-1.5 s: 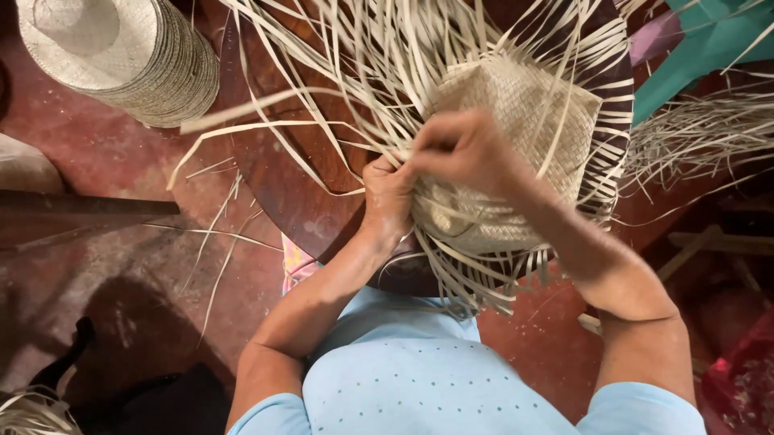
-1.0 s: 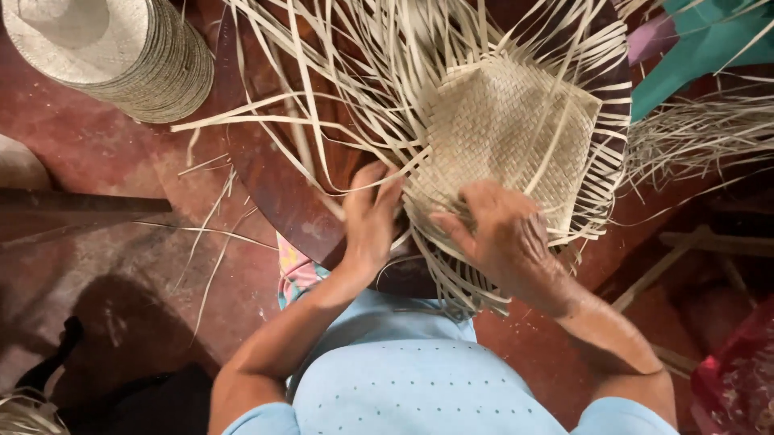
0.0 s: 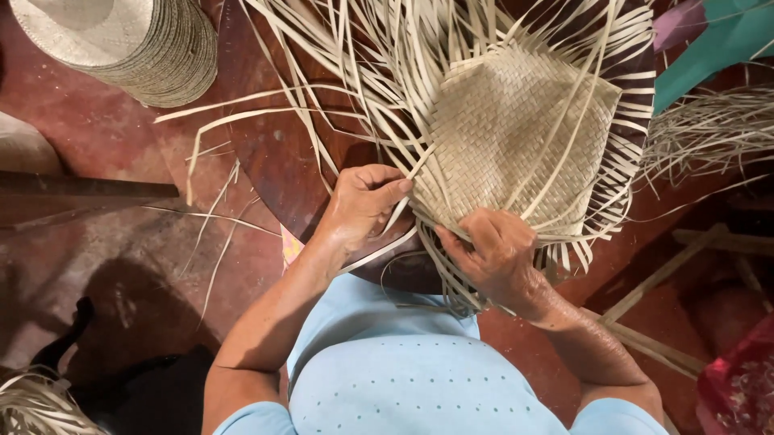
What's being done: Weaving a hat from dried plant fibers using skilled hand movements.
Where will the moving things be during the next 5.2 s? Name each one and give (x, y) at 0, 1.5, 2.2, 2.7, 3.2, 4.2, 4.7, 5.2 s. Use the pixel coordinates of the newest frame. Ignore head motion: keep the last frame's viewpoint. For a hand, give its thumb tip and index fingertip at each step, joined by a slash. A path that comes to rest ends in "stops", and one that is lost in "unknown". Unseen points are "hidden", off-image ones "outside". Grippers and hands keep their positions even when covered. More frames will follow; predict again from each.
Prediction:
left hand: (408, 185)/(406, 180) (417, 190)/(415, 188) (417, 188)/(420, 177) (412, 181)/(421, 177) (419, 177)/(429, 182) (426, 177)/(428, 172) (429, 180)/(426, 178) (420, 170)/(424, 172)
right hand: (440, 230)/(462, 234) (389, 202)/(398, 203) (411, 157)/(419, 177) (410, 150)/(440, 170) (412, 198)/(441, 212) (437, 198)/(441, 211) (432, 165)/(408, 174) (416, 151)/(431, 173)

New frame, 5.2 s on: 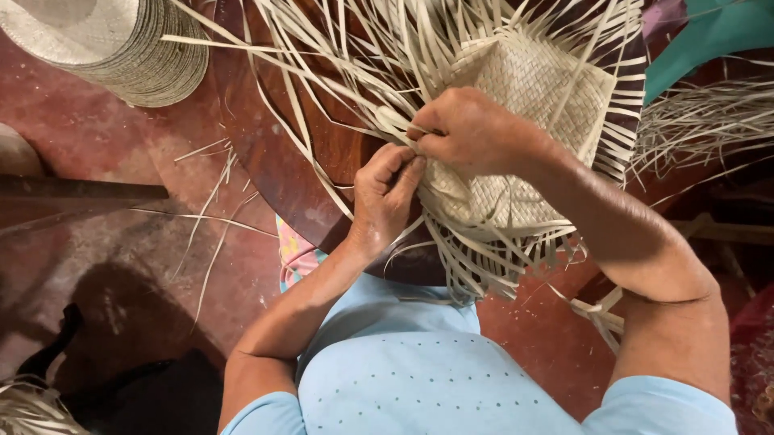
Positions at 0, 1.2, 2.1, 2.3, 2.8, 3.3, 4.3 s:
left hand: (421, 161)/(425, 163) (431, 153)/(431, 170) (437, 153)/(432, 175) (437, 158)/(428, 176) (431, 155)/(426, 174) (433, 152)/(428, 175) (444, 151)/(446, 155)
right hand: (416, 142)/(431, 163) (454, 169)/(467, 173) (458, 171)/(453, 185) (452, 139)/(443, 142) (433, 133)/(452, 148) (423, 125)/(437, 131) (466, 172)/(483, 174)

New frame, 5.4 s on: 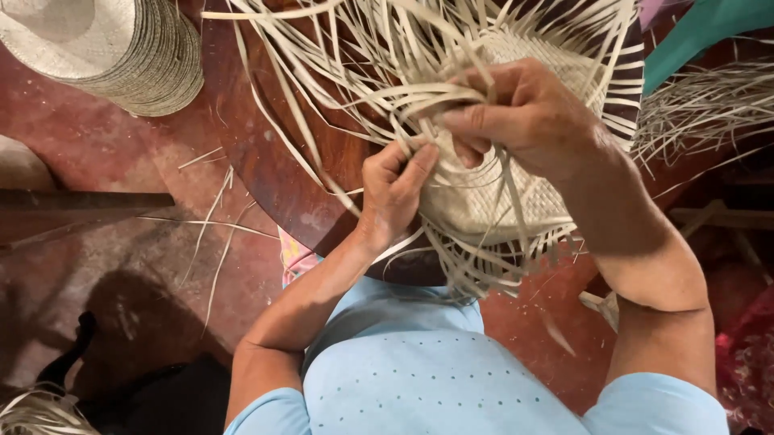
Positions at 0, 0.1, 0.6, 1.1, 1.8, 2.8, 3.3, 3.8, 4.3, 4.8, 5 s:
left hand: (432, 150)/(441, 151) (427, 145)/(436, 156) (427, 143)/(427, 162) (434, 141)/(438, 157) (419, 134)/(429, 140) (423, 128)/(415, 126) (428, 132)/(410, 119) (423, 121)/(417, 127) (383, 180)/(383, 157) (417, 136)/(394, 168) (408, 159)/(397, 158)
right hand: (451, 121)/(448, 140) (444, 130)/(433, 115) (427, 126)/(431, 123) (475, 176)/(485, 190) (455, 214)/(489, 227) (458, 210)/(480, 224) (423, 126)/(421, 126) (365, 282)/(367, 280) (445, 171)/(466, 191) (444, 173)/(466, 194) (442, 180)/(465, 194)

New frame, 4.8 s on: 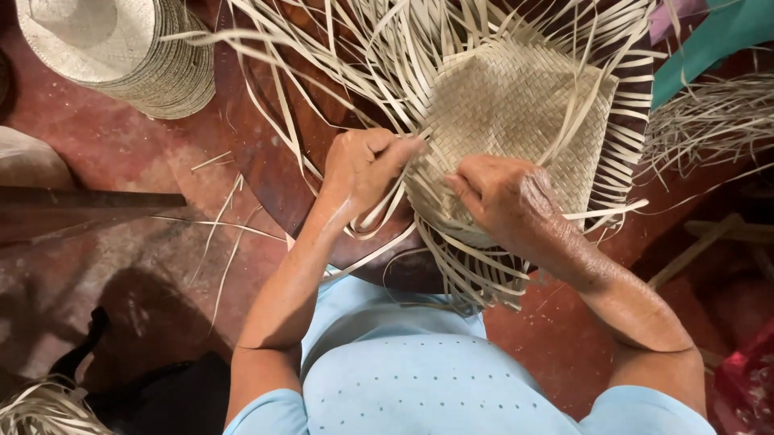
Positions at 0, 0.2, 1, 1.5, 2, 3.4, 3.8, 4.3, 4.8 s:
left hand: (420, 139)/(397, 170) (412, 162)/(401, 162) (417, 159)/(399, 140) (361, 142)/(343, 140) (417, 154)/(387, 148) (414, 177)/(416, 169) (409, 162)/(408, 152) (409, 163)/(419, 168) (418, 162)/(425, 165)
right hand: (446, 176)/(468, 197) (445, 183)/(468, 198) (446, 186)/(470, 199) (445, 189)/(465, 204) (429, 212)/(456, 207) (394, 167)/(398, 170) (399, 149)/(401, 157) (401, 148)/(444, 171) (418, 176)/(422, 190)

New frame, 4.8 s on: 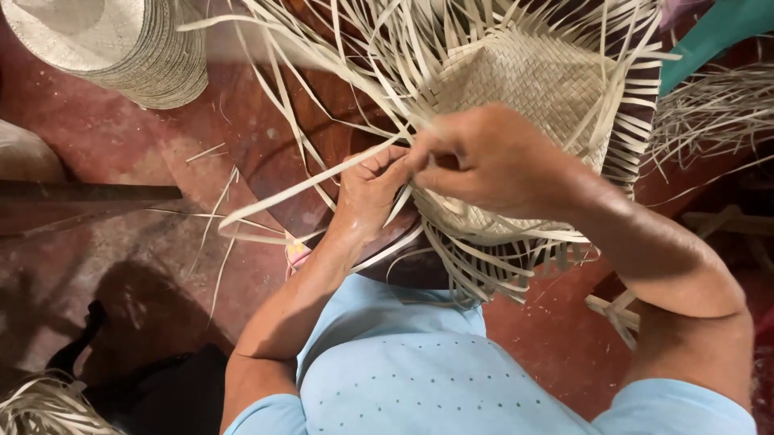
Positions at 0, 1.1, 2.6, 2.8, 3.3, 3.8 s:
left hand: (420, 158)/(427, 161) (423, 158)/(426, 158) (438, 144)/(441, 161) (428, 146)/(429, 148) stops
right hand: (421, 174)/(425, 188) (440, 141)/(429, 139) (433, 177)/(434, 190) (445, 171)/(439, 166) (445, 158)/(459, 181) (449, 140)/(443, 147)

